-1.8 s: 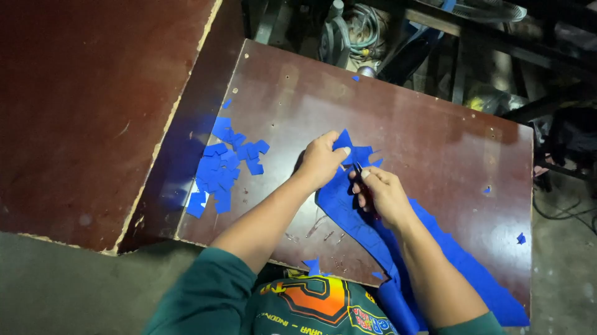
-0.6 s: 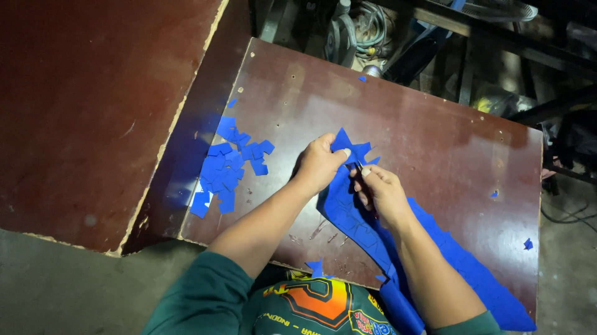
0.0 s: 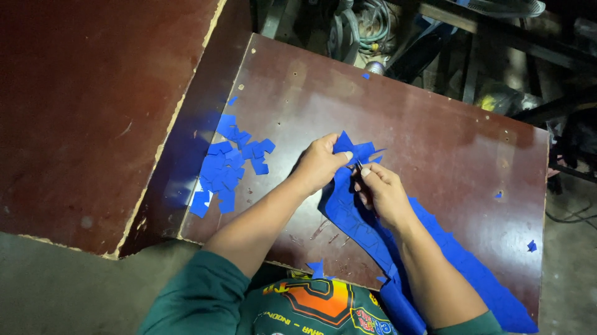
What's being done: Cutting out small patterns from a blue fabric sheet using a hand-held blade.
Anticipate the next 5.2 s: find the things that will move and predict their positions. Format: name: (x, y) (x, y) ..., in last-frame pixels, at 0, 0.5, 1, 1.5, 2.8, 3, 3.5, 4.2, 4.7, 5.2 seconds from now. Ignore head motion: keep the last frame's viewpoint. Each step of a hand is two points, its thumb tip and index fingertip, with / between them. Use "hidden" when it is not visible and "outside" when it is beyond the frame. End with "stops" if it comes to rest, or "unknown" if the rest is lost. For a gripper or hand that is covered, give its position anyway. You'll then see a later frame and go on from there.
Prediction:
left hand: (350, 158)/(349, 157) (348, 157)/(347, 157) (352, 158)/(351, 158) (351, 158)/(346, 158) (350, 165)/(347, 162) (351, 162)/(347, 162) (351, 165)/(349, 162) (353, 170)/(356, 161) stops

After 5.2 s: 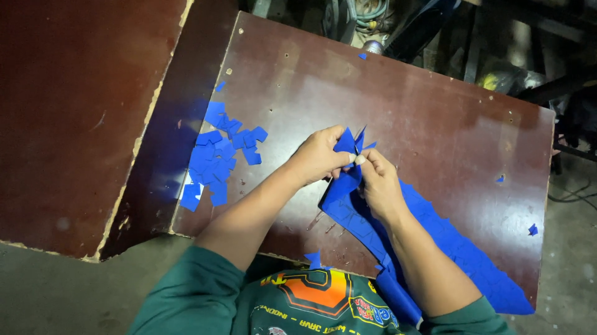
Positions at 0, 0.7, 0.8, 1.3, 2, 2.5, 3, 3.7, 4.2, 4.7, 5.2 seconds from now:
large blue fabric sheet: (379, 236) (381, 235) (381, 234) (443, 226) (465, 215) (455, 208) (433, 222) stops
small dark thread snips: (358, 164) (358, 161) (355, 163) (336, 185) (389, 158) (387, 160) (393, 168) (386, 175) stops
small blue fabric piece: hidden hidden (328, 129) (349, 134) (340, 133) (367, 140) (370, 145) (374, 142) (374, 144) stops
left hand: (350, 160)/(348, 154) (345, 156)/(349, 154) (335, 140)/(337, 143) (356, 133)/(358, 133) (337, 133)/(343, 141) (372, 147)/(370, 153) (375, 156)/(376, 152) (376, 150)/(374, 152) (378, 153)/(375, 155) (376, 154)/(371, 162) (374, 158)/(367, 165)
right hand: (358, 158)/(353, 167) (359, 156)/(352, 162) (357, 157)/(349, 160) (340, 191)/(339, 180) (387, 166)/(393, 154) (383, 166)/(390, 150) (400, 169)/(390, 162) (391, 176)/(378, 168) (391, 173)/(376, 169) (391, 175)/(376, 172) (387, 176)/(374, 175)

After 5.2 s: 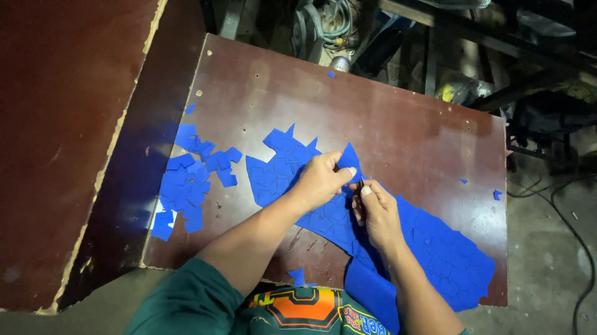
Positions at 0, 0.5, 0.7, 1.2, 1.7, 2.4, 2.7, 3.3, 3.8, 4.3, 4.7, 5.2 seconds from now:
small dark thread snips: (361, 190) (361, 188) (361, 189) (361, 188) (362, 187) (362, 187) (362, 186) (369, 190) (385, 189) (362, 191) stops
small blue fabric piece: (350, 161) (349, 162) (350, 161) (350, 162) (352, 164) (355, 169) (355, 169) (354, 169) (368, 180) (362, 165) (364, 164) (364, 169)
left hand: (349, 172)/(344, 179) (350, 174)/(344, 180) (348, 175)/(343, 181) (350, 174)/(344, 180) (354, 177)/(347, 183) (354, 180)/(342, 184) (353, 180)/(343, 185) (354, 185)/(344, 185) (354, 192)/(353, 190) (348, 173)/(352, 168) stops
right hand: (364, 189)/(351, 188) (364, 189)/(352, 190) (364, 188)/(352, 191) (364, 188)/(353, 190) (365, 187)/(353, 191) (365, 187)/(353, 190) (366, 186)/(353, 191) (375, 185)/(362, 186) (371, 184)/(374, 189) (367, 187)/(353, 185) (362, 187)/(348, 189) (362, 187)/(351, 191)

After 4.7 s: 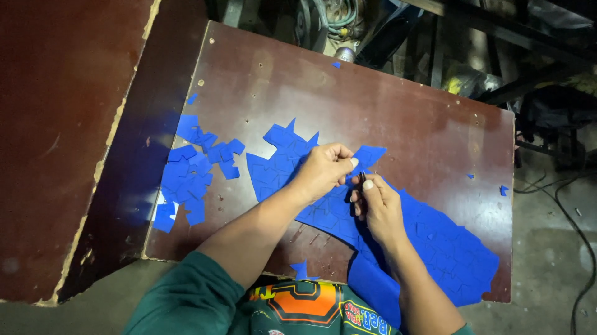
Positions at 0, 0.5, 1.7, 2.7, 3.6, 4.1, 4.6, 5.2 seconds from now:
small dark thread snips: (362, 185) (362, 184) (368, 185) (366, 184) (375, 179) (375, 191) (368, 181) (363, 174)
small blue fabric piece: (368, 157) (369, 162) (367, 159) (364, 162) (366, 165) (355, 163) (356, 156) (358, 157)
left hand: (353, 163)/(356, 161) (355, 166)/(359, 164) (354, 170)/(356, 160) (358, 171)/(356, 172) (357, 175)/(359, 173) (353, 163)/(353, 159) (352, 157)/(349, 153) (354, 158)/(355, 155)
right hand: (366, 181)/(352, 183) (367, 181)/(355, 184) (372, 180)/(359, 184) (368, 182)/(355, 187) (372, 183)/(368, 181) (382, 181)/(370, 175) (374, 174)/(362, 170) (368, 174)/(354, 174)

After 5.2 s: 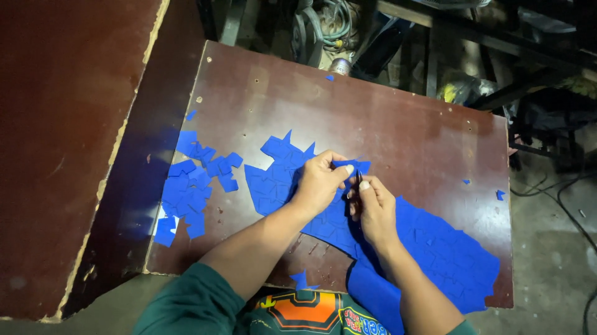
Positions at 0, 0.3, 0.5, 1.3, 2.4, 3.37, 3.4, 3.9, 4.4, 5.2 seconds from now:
small dark thread snips: (359, 183) (359, 182) (359, 183) (360, 182) (358, 182) (382, 186) (384, 186) (365, 198) (356, 186) (356, 186)
small blue fabric piece: (354, 167) (350, 168) (350, 169) (354, 170) (351, 172) (355, 184) (357, 182) (352, 168) stops
left hand: (350, 168)/(351, 165) (351, 174)/(351, 171) (352, 173)/(351, 174) (351, 171)/(352, 172) (351, 177)/(350, 179) (349, 183)/(353, 175) (351, 183)/(353, 174) (346, 171)/(346, 168) (341, 163)/(343, 159) (345, 165)/(345, 162)
right hand: (364, 183)/(350, 183) (364, 183)/(351, 185) (362, 183)/(350, 185) (364, 184)/(353, 187) (361, 185)/(351, 187) (362, 185)/(369, 176) (363, 184)/(370, 177) (370, 184)/(358, 172) (360, 190)/(349, 180) (360, 187)/(347, 191)

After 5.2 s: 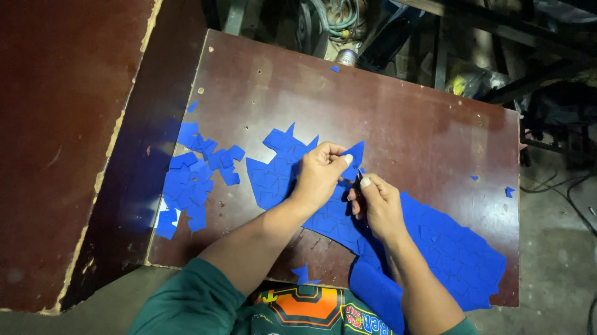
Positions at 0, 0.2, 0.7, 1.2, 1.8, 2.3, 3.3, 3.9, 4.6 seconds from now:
small dark thread snips: (360, 181) (360, 179) (361, 178) (362, 176) (362, 176) (363, 177) (381, 176) (372, 186) (361, 182)
small blue fabric piece: (354, 158) (356, 160) (359, 164) (360, 165) (361, 167) (362, 169) (358, 186) (360, 165) (352, 162)
left hand: (350, 158)/(349, 155) (353, 161)/(352, 157) (352, 165)/(352, 161) (350, 157)/(353, 163) (353, 165)/(353, 168) (353, 169)/(355, 172) (356, 182)/(362, 172) (350, 168)/(354, 165) (344, 166)/(349, 163)
right hand: (365, 181)/(351, 185) (364, 180)/(351, 183) (365, 179)/(353, 183) (366, 177)/(356, 184) (367, 179)/(357, 187) (366, 178)/(356, 187) (365, 179)/(368, 172) (377, 174)/(374, 160) (364, 182)/(349, 175)

